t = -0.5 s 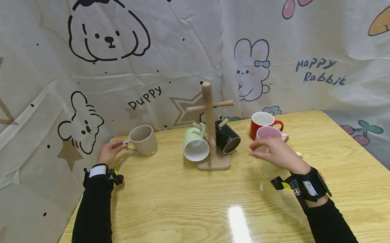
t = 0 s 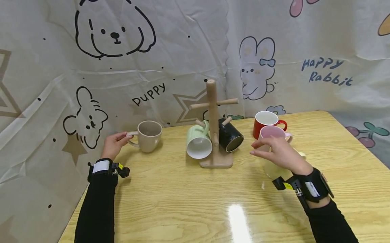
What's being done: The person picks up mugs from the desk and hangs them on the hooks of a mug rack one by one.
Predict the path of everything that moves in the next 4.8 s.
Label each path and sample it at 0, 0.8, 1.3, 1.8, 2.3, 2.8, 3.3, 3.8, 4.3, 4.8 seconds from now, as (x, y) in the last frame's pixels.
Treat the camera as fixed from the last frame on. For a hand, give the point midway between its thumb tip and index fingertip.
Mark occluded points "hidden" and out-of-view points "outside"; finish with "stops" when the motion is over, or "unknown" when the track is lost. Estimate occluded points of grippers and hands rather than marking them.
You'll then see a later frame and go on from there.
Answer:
beige mug: (149, 136) (146, 138) (153, 142) (178, 154) (210, 158) (218, 156) (218, 158) (222, 165) (224, 167) (225, 169)
left hand: (130, 134) (127, 138) (130, 143) (150, 151) (179, 153) (188, 152) (187, 153) (192, 158) (195, 161) (195, 162)
right hand: (246, 150) (245, 149) (245, 148) (245, 147) (246, 147) (247, 145) (247, 145) (247, 146) (247, 145) (239, 138)

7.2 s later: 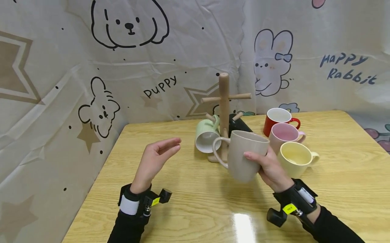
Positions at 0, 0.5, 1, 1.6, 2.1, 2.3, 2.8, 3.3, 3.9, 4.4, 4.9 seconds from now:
beige mug: (246, 156) (246, 152) (245, 152) (244, 153) (244, 153) (243, 152) (241, 149) (239, 148) (235, 149) (234, 149) (231, 150)

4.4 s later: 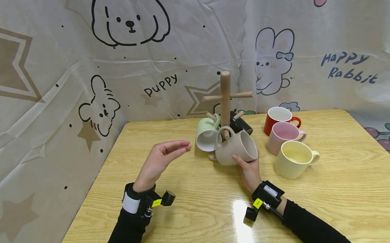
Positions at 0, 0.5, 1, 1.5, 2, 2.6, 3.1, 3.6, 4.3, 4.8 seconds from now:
pale yellow mug: (294, 159) (294, 159) (294, 159) (294, 159) (294, 159) (294, 159) (294, 159) (300, 164) (306, 166) (306, 172)
right hand: (234, 147) (235, 149) (238, 148) (257, 135) (271, 125) (296, 137) (303, 152) (304, 153) (307, 152) (302, 148)

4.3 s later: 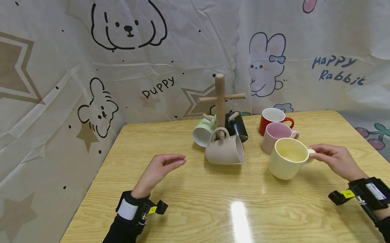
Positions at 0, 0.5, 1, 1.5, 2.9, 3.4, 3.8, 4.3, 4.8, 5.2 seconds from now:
pale yellow mug: (288, 158) (282, 158) (261, 158) (232, 158) (217, 165) (211, 165) (212, 164) (211, 158) (185, 121) (184, 116)
left hand: (181, 158) (182, 158) (183, 158) (184, 159) (189, 143) (206, 148) (212, 152) (209, 145) (179, 114) (178, 107)
right hand: (300, 151) (294, 146) (275, 146) (247, 145) (232, 155) (226, 154) (226, 152) (231, 141) (251, 130) (250, 134)

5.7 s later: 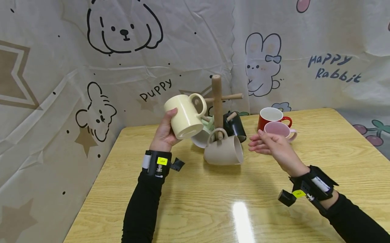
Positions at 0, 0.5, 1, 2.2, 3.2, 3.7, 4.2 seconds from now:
pale yellow mug: (184, 117) (188, 117) (193, 116) (202, 118) stops
left hand: (178, 108) (182, 109) (187, 108) (194, 111) (184, 121) (162, 135) unknown
right hand: (248, 136) (252, 138) (253, 140) (253, 142) (253, 143) (255, 144) (252, 127)

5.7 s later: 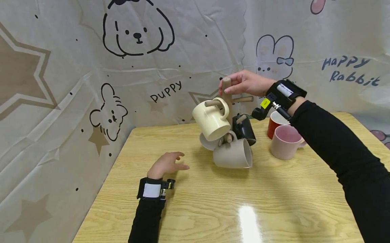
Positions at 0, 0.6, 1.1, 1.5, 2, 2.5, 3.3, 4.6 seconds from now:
beige mug: (233, 154) (231, 155) (224, 155) (215, 151) stops
pale yellow mug: (211, 120) (213, 118) (214, 113) (212, 111) stops
right hand: (217, 93) (218, 91) (220, 91) (218, 91) (218, 92) (236, 76) (276, 130) (297, 134)

